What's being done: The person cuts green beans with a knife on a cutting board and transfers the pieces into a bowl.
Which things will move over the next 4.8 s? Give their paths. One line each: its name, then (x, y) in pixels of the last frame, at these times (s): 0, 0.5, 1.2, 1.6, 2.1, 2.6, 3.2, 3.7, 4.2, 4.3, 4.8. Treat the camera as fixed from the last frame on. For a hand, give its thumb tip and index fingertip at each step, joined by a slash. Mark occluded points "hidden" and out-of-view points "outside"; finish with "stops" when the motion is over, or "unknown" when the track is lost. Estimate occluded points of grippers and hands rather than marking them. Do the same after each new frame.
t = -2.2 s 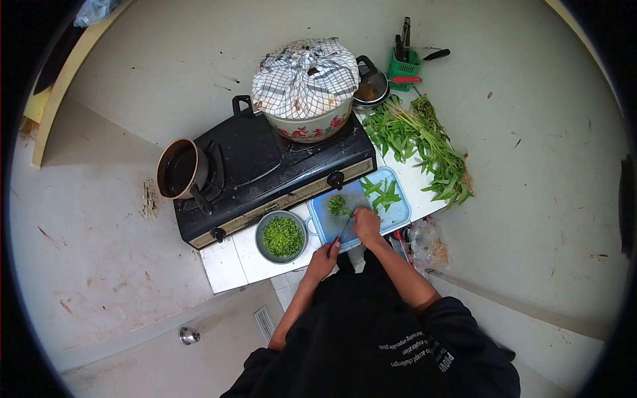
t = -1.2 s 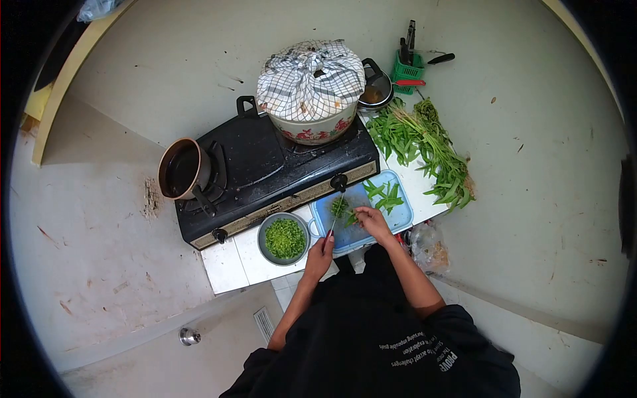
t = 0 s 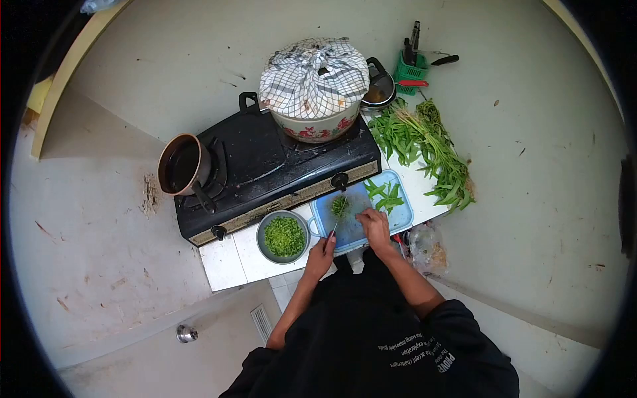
left hand: (333, 238)/(330, 246) (333, 238)/(329, 246) (335, 240)/(331, 247) (335, 241)/(331, 247) (336, 240)/(331, 248) (338, 242)/(333, 248) (339, 243)/(334, 248) (342, 246)/(337, 251) stops

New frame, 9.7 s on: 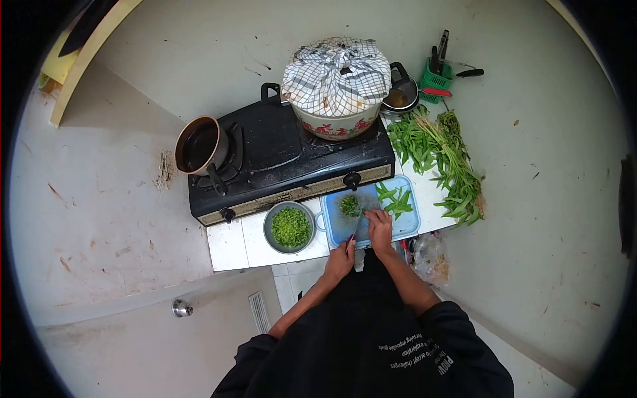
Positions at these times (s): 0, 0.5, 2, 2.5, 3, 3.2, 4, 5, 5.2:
small red-handled knife: (356, 228) (357, 222) (365, 219) (364, 221) (364, 214) (367, 220) stops
left hand: (353, 242)/(348, 247) (356, 238)/(352, 243) (368, 234)/(363, 242) (367, 235)/(363, 243) (369, 229)/(364, 236) (371, 236)/(367, 242) stops
right hand: (372, 221)/(366, 213) (373, 214)/(367, 208) (372, 210)/(370, 208) (372, 209)/(370, 202) (373, 210)/(372, 206) stops

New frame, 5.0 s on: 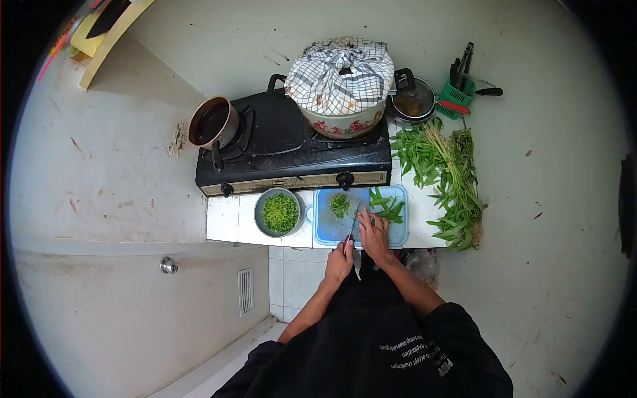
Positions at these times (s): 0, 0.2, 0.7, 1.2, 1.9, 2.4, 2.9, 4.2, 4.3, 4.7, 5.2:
small red-handled knife: (353, 225) (352, 224) (353, 225) (355, 225) (350, 225) (357, 225) (343, 224) (335, 233) (334, 232) stops
green leafy sprigs: (391, 212) (391, 212) (391, 212) (391, 212) (391, 212) (391, 212) (391, 212) (386, 215) (387, 214) (384, 211) (356, 227)
left hand: (350, 242)/(347, 247) (351, 239)/(347, 245) (352, 241)/(351, 247) (355, 240)/(352, 246) (350, 240)/(348, 244) (356, 241)/(353, 248) (342, 240)/(340, 248) (334, 248)/(333, 255) (333, 246)/(332, 253) (329, 239)/(329, 247) (329, 245)/(329, 254)
right hand: (362, 226)/(365, 209) (363, 226)/(364, 210) (364, 227)/(364, 211) (363, 227)/(364, 210) (362, 228)/(365, 211) (362, 227)/(364, 212) (364, 219)/(364, 209) (397, 222)/(394, 211) (396, 221)/(393, 210) (391, 219)/(385, 208) (359, 224)/(349, 218)

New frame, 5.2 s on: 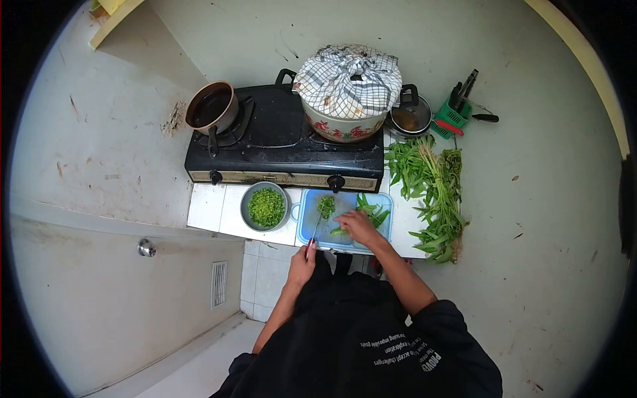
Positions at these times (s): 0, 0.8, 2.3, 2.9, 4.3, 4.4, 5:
small red-handled knife: (316, 231) (322, 229) (301, 217) (314, 216) stops
left hand: (314, 245)/(312, 254) (317, 245)/(313, 251) (296, 227)/(290, 232) (306, 224)/(299, 228) (306, 226)/(299, 233) stops
right hand: (345, 227)/(335, 220) (371, 217)/(371, 206) (335, 229)/(343, 228) (344, 227)/(348, 223) (345, 224)/(347, 220) (344, 223)/(347, 218) (370, 225)/(374, 220)

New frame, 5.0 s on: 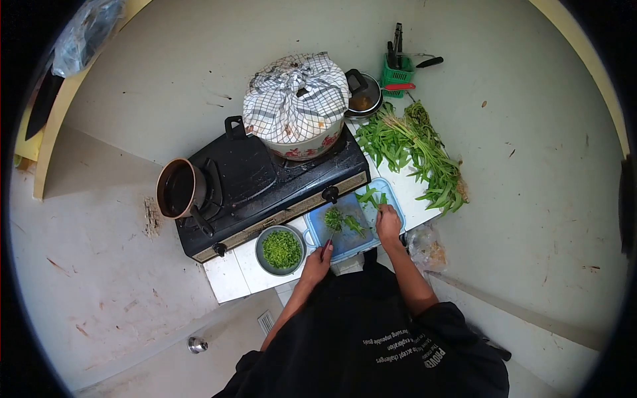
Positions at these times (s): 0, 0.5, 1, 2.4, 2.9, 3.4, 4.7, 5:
right hand: (380, 213)/(381, 206) (381, 216)/(383, 211) (391, 212)/(392, 208) (359, 230)/(362, 223) (356, 227)/(358, 223) (355, 227)/(355, 225) (356, 236)/(352, 228) (355, 230)/(355, 225)

